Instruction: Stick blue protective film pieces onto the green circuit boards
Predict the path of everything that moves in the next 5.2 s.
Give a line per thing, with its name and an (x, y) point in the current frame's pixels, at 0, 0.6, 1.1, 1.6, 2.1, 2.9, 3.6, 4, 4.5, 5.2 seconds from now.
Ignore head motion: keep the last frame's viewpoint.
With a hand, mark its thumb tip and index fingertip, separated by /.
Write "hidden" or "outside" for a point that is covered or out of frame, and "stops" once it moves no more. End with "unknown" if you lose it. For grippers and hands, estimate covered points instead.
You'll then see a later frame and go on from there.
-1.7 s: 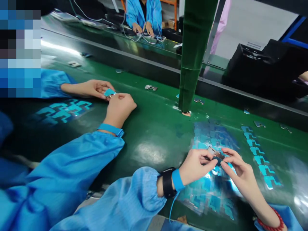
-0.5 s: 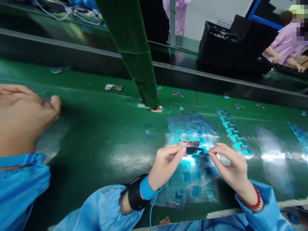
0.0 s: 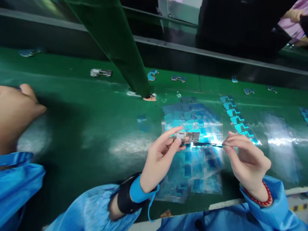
green circuit board with metal shields: (188, 137) (197, 145) (197, 147) (197, 147) (197, 146) (197, 147) (197, 144) stops
blue protective film piece: (206, 145) (199, 146) (198, 148) (197, 147) (197, 147) (197, 147) (197, 144) stops
left hand: (184, 139)/(182, 126) (186, 151)/(193, 138) (187, 153)/(194, 139) (187, 155)/(194, 138) (188, 156)/(195, 138) (189, 156)/(195, 138) (187, 151)/(193, 134) (187, 154)/(194, 134) stops
right hand: (225, 147)/(225, 148) (211, 144)/(212, 144) (210, 145)/(211, 145) (210, 146)/(211, 145) (210, 145)/(210, 144) (210, 145)/(210, 143) (210, 143)/(212, 143) (210, 143)/(210, 142) stops

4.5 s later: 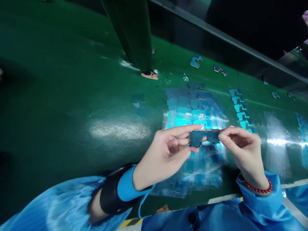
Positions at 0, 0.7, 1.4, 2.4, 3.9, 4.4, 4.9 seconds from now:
green circuit board with metal shields: (205, 137) (207, 136) (206, 136) (206, 135) (220, 132) (245, 144) (275, 159)
blue protective film piece: (205, 137) (206, 137) (205, 138) (204, 137) (202, 132) (208, 131) (216, 130)
left hand: (194, 150)/(205, 127) (193, 149)/(204, 126) (196, 147)/(203, 126) (199, 141)/(202, 126) (197, 139)/(192, 125) unknown
right hand: (219, 138)/(221, 138) (219, 137)/(221, 137) (218, 137)/(220, 137) (217, 139)/(220, 137) (222, 129)/(218, 123) unknown

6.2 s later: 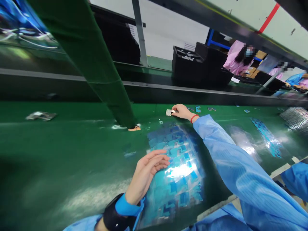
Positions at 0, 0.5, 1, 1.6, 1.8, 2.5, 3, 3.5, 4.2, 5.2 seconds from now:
green circuit board with metal shields: (171, 112) (167, 153) (158, 150) (164, 159) (165, 162) (165, 166) (168, 157) (166, 156) (169, 159) (179, 162)
blue protective film piece: hidden hidden (180, 155) (175, 154) (174, 155) (188, 144) (180, 160) (189, 153) (182, 155) (178, 162)
left hand: (165, 156)/(166, 153) (168, 153)/(170, 153) (158, 149)/(156, 145) (170, 156)/(170, 157) (172, 156)/(170, 159) (172, 159)/(171, 164) (166, 155)/(169, 159) (170, 161)/(169, 163) (170, 159)/(171, 153) (168, 163)/(175, 154)
right hand: (170, 112)/(171, 110) (172, 155)/(170, 152) (185, 154)/(180, 154) (187, 158)/(177, 155) (184, 161)/(175, 158) (191, 148)/(190, 151) (190, 162)/(185, 162) (190, 158)/(190, 150) (193, 153)/(194, 153) (187, 158)/(188, 157)

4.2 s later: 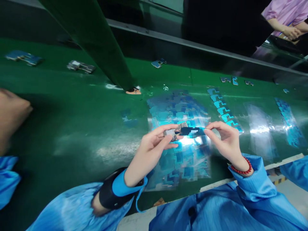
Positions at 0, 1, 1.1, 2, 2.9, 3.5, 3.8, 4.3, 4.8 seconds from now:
green circuit board with metal shields: (175, 132) (186, 137) stops
blue protective film piece: (192, 132) (188, 139) (189, 139) (188, 140) (187, 139) stops
left hand: (177, 134)/(179, 126) (174, 139)/(184, 129) (175, 141)/(183, 128) (181, 146)/(185, 129) (182, 145)/(185, 130) (181, 145)/(185, 130) (181, 146)/(185, 130) (181, 142)/(185, 130) (177, 139)/(183, 130)
right hand: (206, 131)/(206, 132) (197, 135)/(199, 134) (198, 135)/(200, 134) (197, 135)/(198, 134) stops

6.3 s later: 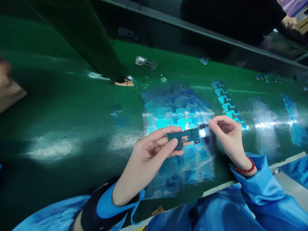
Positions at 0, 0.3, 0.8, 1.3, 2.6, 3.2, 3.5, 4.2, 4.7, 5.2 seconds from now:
green circuit board with metal shields: (184, 138) (183, 136) (183, 138) (250, 79) stops
green circuit board with metal shields: (146, 63) (146, 63) (146, 63) (146, 63) hidden (154, 120) (163, 154) (169, 165) (172, 167) (174, 161)
blue protective film piece: (184, 138) (184, 135) (185, 135) (191, 73) hidden hidden hidden hidden hidden hidden
blue protective film piece: hidden hidden hidden hidden hidden (185, 130) (182, 131) (184, 145) (187, 148) (187, 147)
left hand: (183, 137)/(183, 130) (181, 138)/(182, 128) (183, 136)/(184, 128) (164, 125)/(168, 114) (149, 115)/(154, 109) (152, 119)/(153, 112) (174, 128)/(174, 148) (182, 141)/(168, 166) (182, 139)/(169, 165) (185, 141)/(170, 161)
right hand: (209, 123)/(210, 125) (203, 129)/(200, 127) (196, 143)/(193, 125) (196, 79)/(200, 74) unknown

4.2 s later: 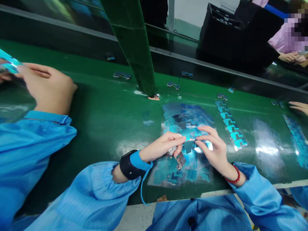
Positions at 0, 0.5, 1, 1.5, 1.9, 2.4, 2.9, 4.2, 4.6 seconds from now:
green circuit board with metal shields: (177, 157) (179, 160) (180, 156) (181, 157) (178, 155) (180, 157) (181, 152) (190, 136) (194, 140)
blue protective film piece: (189, 145) (191, 146) (191, 146) (191, 145) (196, 147) (192, 147) (194, 142) stops
left hand: (188, 139)/(176, 158) (188, 138)/(177, 157) (190, 140)/(178, 155) (190, 139)/(177, 154) (188, 137)/(180, 153) (192, 149)/(186, 158) (187, 141)/(185, 148) (187, 136)/(186, 132) (189, 140)/(190, 135)
right hand: (198, 143)/(196, 141) (198, 144)/(197, 146) (195, 145)/(193, 142) (197, 145)/(194, 147) (203, 149)/(204, 151) (195, 148)/(195, 148) (204, 141)/(205, 143) (208, 141)/(208, 144) (204, 140)/(205, 143)

